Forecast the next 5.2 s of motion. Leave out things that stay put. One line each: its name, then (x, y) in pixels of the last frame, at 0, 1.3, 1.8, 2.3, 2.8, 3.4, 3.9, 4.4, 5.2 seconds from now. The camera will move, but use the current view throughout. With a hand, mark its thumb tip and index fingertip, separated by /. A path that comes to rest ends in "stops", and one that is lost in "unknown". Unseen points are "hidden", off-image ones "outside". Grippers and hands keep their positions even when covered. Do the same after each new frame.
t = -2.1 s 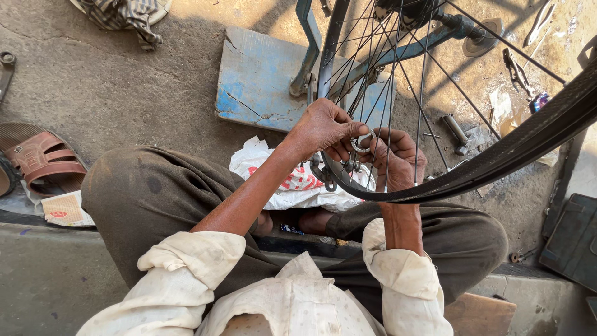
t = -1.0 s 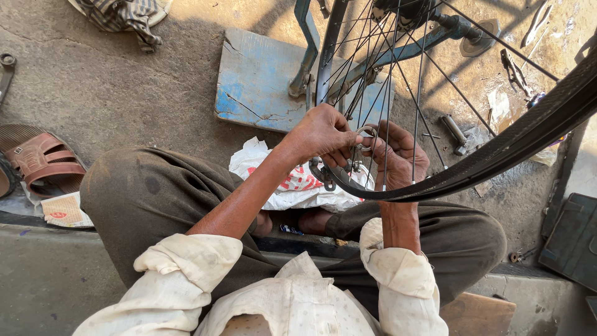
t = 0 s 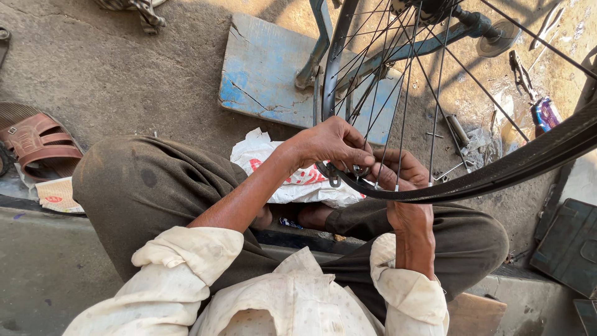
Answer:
round metal spoke wrench: (360, 168) (349, 158) (348, 149) (348, 158) (351, 150) (348, 148) (341, 156) (346, 159) (348, 152)
black tireless bicycle wheel: (432, 77) (431, 76) (434, 71) (428, 75) (426, 77) (429, 75) (427, 72) (432, 61) (427, 61)
left hand: (370, 159)/(367, 159) (352, 161)/(360, 153) (351, 150)/(336, 136) (360, 117)/(338, 90) (367, 134)/(351, 101) (358, 120)/(353, 117) (348, 144)/(344, 139) (347, 159)/(358, 149) (353, 141)/(338, 142)
right hand: (377, 167)/(376, 155) (369, 168)/(355, 144) (345, 157)/(352, 133) (349, 162)/(353, 145) (361, 149)/(363, 136) (349, 145)/(353, 137) (351, 153)/(348, 140) (361, 157)/(353, 157) (358, 146)/(350, 154)

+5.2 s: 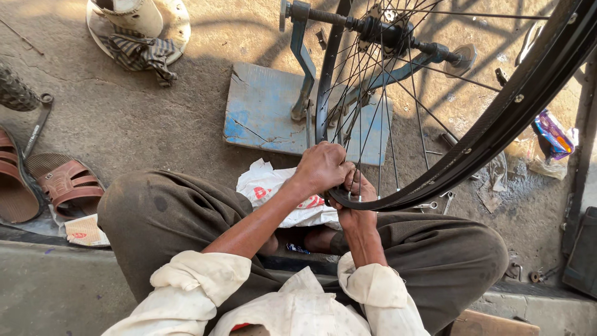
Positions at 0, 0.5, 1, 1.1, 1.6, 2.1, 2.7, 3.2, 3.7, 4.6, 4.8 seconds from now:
round metal spoke wrench: (348, 177) (347, 188) (327, 170) (316, 164) (319, 168) (318, 163) (318, 157) (356, 137) stops
black tireless bicycle wheel: (410, 89) (409, 89) (375, 98) (360, 103) (270, 110) (266, 110) (267, 113) (272, 109) (255, 106) (265, 104) (261, 104)
left hand: (351, 166)/(337, 168) (354, 183)/(354, 175) (333, 172)/(320, 162) (325, 171)/(311, 160) (297, 176)/(300, 168) (274, 178)/(273, 167) (271, 159)/(270, 154) (286, 131)/(302, 120) (243, 144)/(245, 136) (274, 161)/(273, 127) (250, 169)/(253, 147)
right hand: (357, 171)/(350, 179) (362, 190)/(348, 165) (385, 166)/(378, 159) (381, 153)/(376, 153) (324, 167)/(313, 156) (311, 178)/(305, 170) (319, 163)/(323, 159) (355, 140)/(358, 137) stops

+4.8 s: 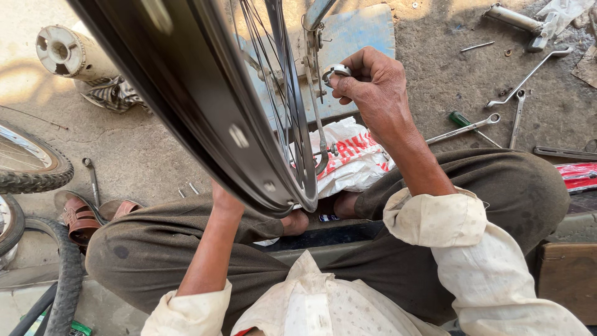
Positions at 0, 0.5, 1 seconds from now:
left hand: (246, 158)/(244, 134) (261, 162)/(258, 147) (271, 157)/(267, 144)

